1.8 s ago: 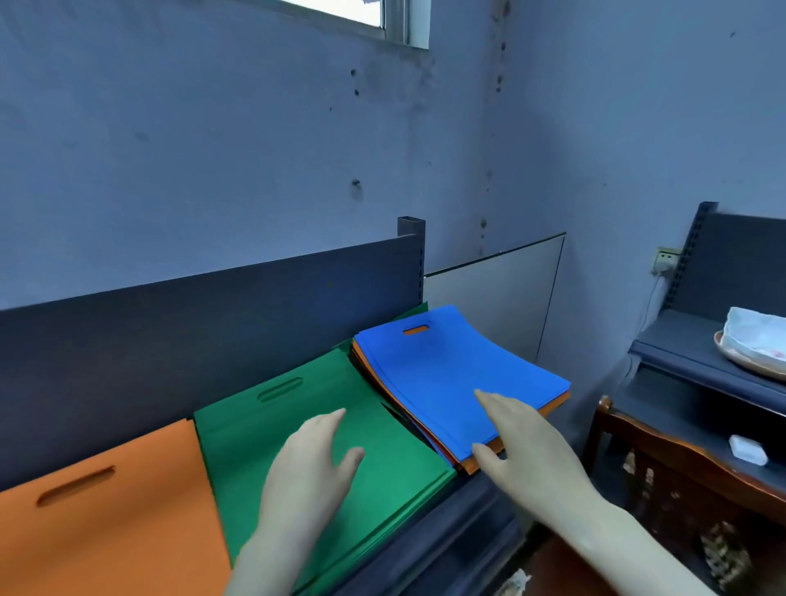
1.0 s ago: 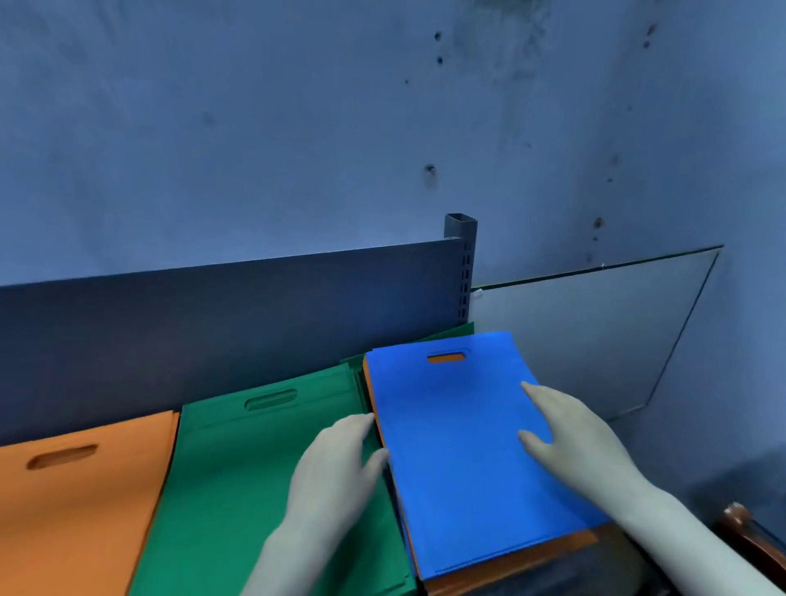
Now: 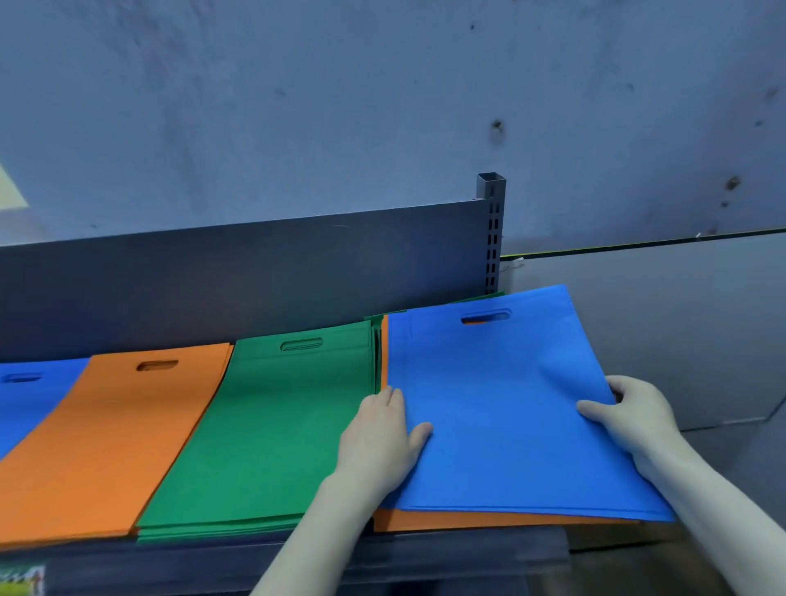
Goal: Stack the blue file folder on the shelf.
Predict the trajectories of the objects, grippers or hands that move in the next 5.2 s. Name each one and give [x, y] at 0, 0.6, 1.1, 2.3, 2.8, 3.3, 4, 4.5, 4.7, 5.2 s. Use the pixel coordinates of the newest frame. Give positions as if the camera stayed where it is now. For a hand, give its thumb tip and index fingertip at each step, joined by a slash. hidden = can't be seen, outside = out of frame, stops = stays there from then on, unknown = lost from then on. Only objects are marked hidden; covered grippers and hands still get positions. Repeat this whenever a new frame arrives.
blue bags with cut-out handle: [504, 408] [500, 415] [504, 410] [417, 398] [253, 442] outside outside outside outside outside
left hand: [429, 420]/[404, 409] [422, 403]/[411, 395] [437, 417]/[411, 398] [329, 412]/[326, 395] [149, 478]/[145, 460] outside outside outside outside outside
right hand: [584, 408]/[578, 394] [572, 408]/[574, 411] [574, 399]/[577, 403] [480, 372]/[468, 355] [333, 394]/[324, 378] [81, 509]/[64, 491] outside outside outside outside

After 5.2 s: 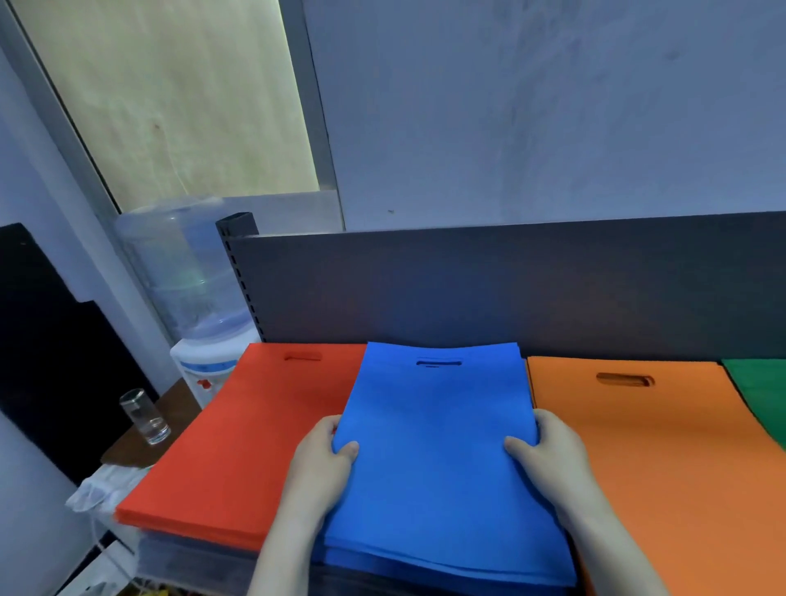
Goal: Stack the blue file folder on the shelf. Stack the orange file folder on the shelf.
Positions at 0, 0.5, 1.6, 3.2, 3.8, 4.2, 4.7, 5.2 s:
left hand: [349, 445]/[355, 422] [365, 452]/[368, 435] [584, 488]/[561, 402] outside outside outside outside outside
right hand: [512, 441]/[508, 428] [516, 447]/[519, 443] [735, 564]/outside outside outside outside outside outside

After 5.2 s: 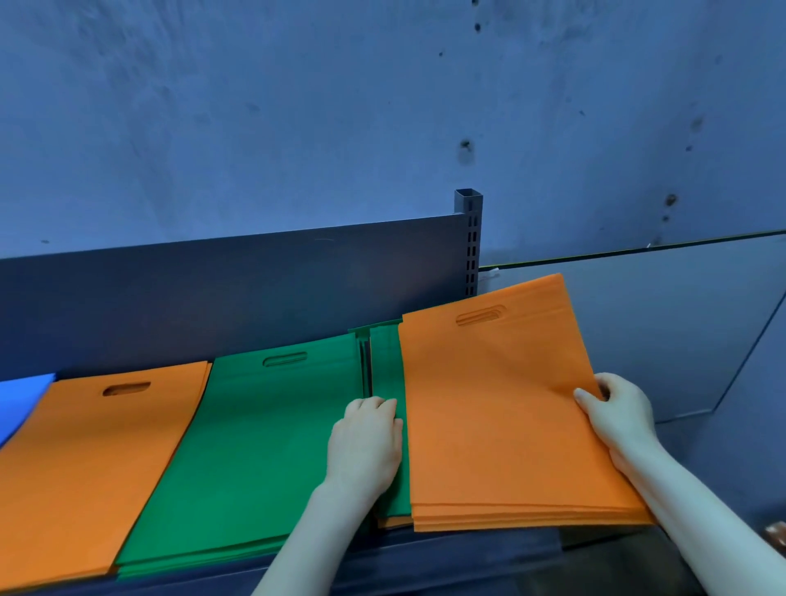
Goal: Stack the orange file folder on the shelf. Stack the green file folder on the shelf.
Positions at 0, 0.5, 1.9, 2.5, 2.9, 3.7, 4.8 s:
orange bags with cut-out handle: [506, 412] [457, 391] hidden [57, 469] [71, 472] [79, 467] [79, 467]
left hand: [396, 411]/[392, 404] [367, 403]/[368, 386] unknown
right hand: [580, 388]/[576, 383] [530, 368]/[530, 354] unknown

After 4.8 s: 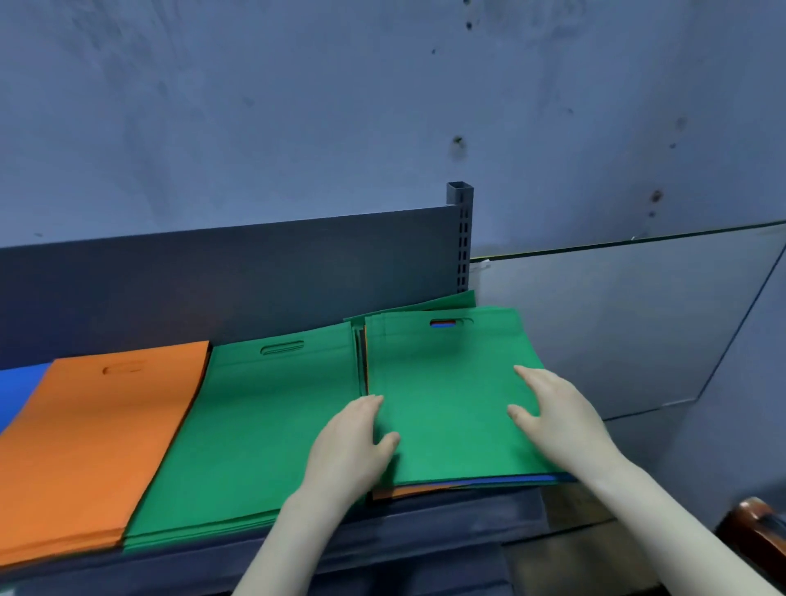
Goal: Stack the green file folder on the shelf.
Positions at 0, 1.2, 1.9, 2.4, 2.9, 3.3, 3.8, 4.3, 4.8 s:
green bags with cut-out handle: [461, 399] [480, 393] [483, 368] [475, 408] [510, 380] [468, 382] [346, 391] [233, 431] [271, 432]
red bags with cut-out handle: hidden [376, 357] [376, 357] [375, 377] [390, 414] [499, 396] stops
left hand: [396, 425]/[381, 382] [387, 418]/[395, 378] [375, 388]/[379, 375] [385, 402]/[386, 412] [378, 417]/[375, 412] [385, 416]/[377, 404] [237, 441]/[232, 412] [111, 466]/[122, 443] [175, 456]/[186, 450]
right hand: [509, 404]/[517, 360] [552, 398]/[558, 382] [556, 383]/[548, 362] [546, 392]/[536, 376] [586, 370]/[582, 350] [537, 366]/[532, 352] [427, 390]/[407, 372] [316, 429]/[321, 420] [351, 427]/[356, 424]

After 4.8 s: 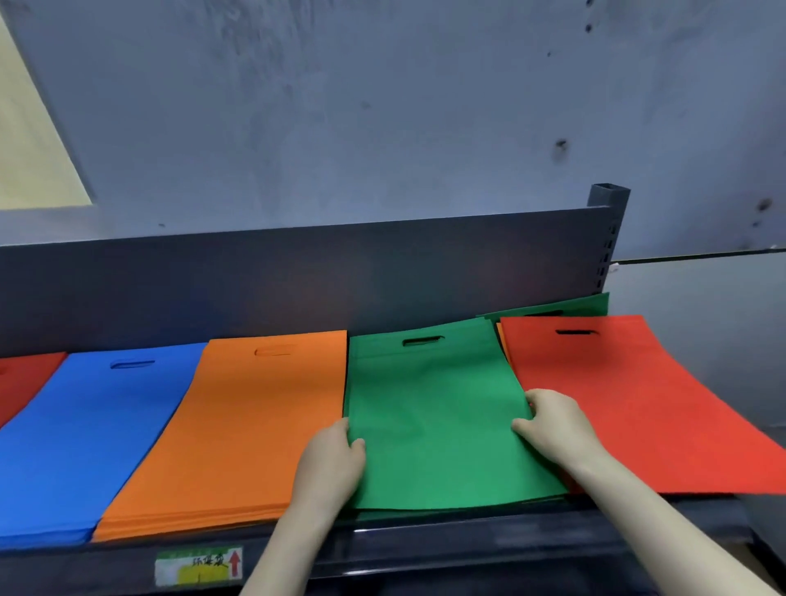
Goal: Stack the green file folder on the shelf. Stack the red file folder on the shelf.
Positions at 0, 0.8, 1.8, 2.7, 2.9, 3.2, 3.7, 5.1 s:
red bags with cut-out handle: [626, 403] [626, 403] [591, 413] [612, 397] [609, 391] [578, 400] [492, 397] outside
left hand: [358, 436]/[362, 431] [461, 394]/[442, 356] [570, 412]/[554, 400] [576, 402]/[546, 380] [564, 398]/[530, 367] [523, 403]/[511, 359] [430, 440]/[437, 427] outside
right hand: [519, 422]/[520, 418] [586, 391]/[579, 368] [715, 416]/[709, 384] [731, 393]/[721, 383] [731, 383]/[724, 369] [682, 380]/[672, 373] [579, 370]/[574, 356] outside

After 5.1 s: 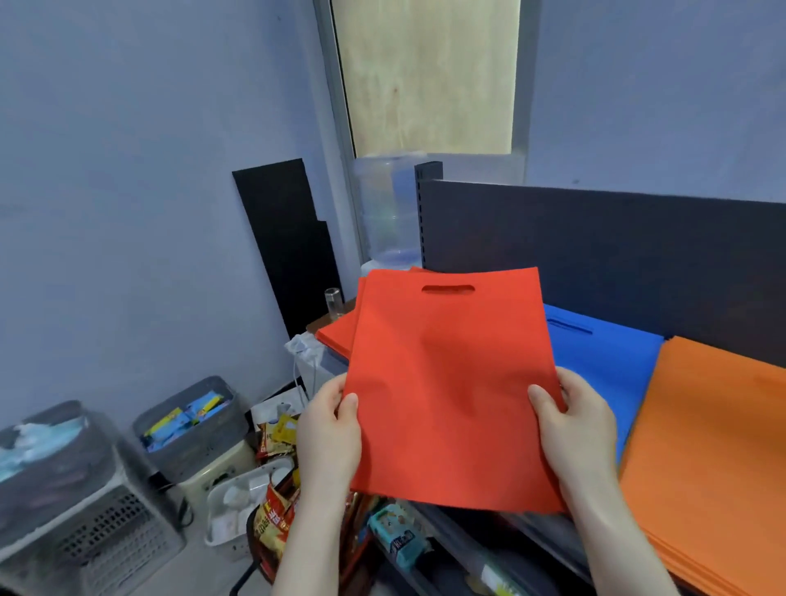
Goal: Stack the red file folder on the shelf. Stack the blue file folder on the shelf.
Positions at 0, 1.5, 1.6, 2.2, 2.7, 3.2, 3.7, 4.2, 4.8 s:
red bags with cut-out handle: [452, 387] [406, 326] [404, 325] [397, 320] [397, 320] [397, 320] hidden hidden hidden
left hand: [348, 394]/[363, 372] [356, 319]/[365, 307] [353, 321]/[366, 311] [400, 303]/[406, 277] [522, 357]/[544, 313] outside outside unknown
right hand: [532, 388]/[528, 373] [450, 347]/[445, 340] [449, 348]/[443, 342] [478, 350]/[507, 330] [606, 432]/[674, 394] unknown

